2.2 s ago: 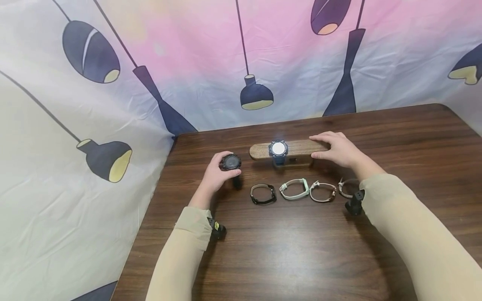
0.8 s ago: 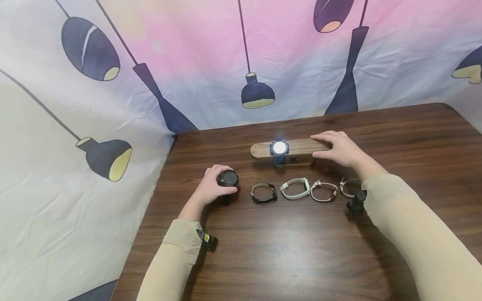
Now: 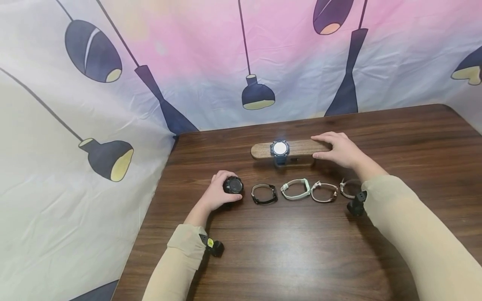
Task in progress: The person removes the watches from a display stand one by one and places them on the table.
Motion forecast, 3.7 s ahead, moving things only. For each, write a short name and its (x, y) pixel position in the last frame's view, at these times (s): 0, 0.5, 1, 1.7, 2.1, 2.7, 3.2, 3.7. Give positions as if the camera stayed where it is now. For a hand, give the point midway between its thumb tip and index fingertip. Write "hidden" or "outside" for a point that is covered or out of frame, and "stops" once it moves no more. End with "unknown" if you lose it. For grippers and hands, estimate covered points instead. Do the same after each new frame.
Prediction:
left hand: (234, 188) (236, 187) (238, 189) (239, 192) (240, 192) (239, 189) (235, 178) (233, 165)

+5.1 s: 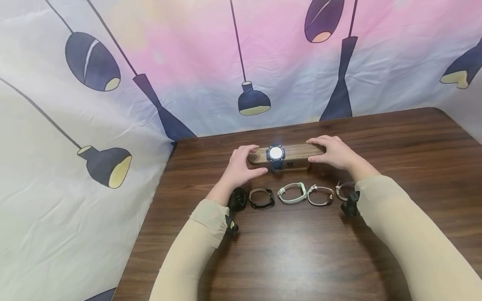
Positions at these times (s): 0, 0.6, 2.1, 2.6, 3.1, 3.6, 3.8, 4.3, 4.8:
black watch with glossy round face: (276, 154) (276, 154) (274, 153) (270, 153) (263, 153) (258, 154) (257, 154) (256, 155) (250, 156)
left hand: (257, 157) (268, 152) (274, 153) (271, 153) (263, 153) (257, 154) (257, 154) (255, 155) (249, 156)

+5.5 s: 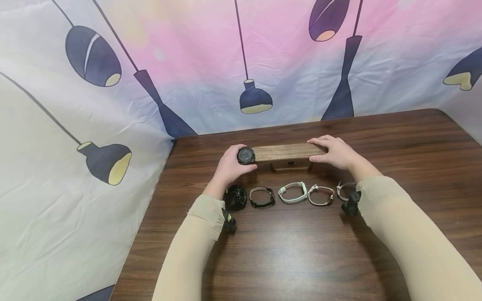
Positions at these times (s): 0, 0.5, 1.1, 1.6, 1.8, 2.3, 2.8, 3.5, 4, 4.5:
black watch with glossy round face: (246, 156) (239, 157) (232, 158) (226, 162) (222, 164) (214, 169) (213, 177) (210, 182) (211, 186) (213, 190)
left hand: (246, 156) (239, 156) (231, 158) (224, 162) (220, 163) (214, 167) (213, 176) (210, 183) (212, 188) (213, 192)

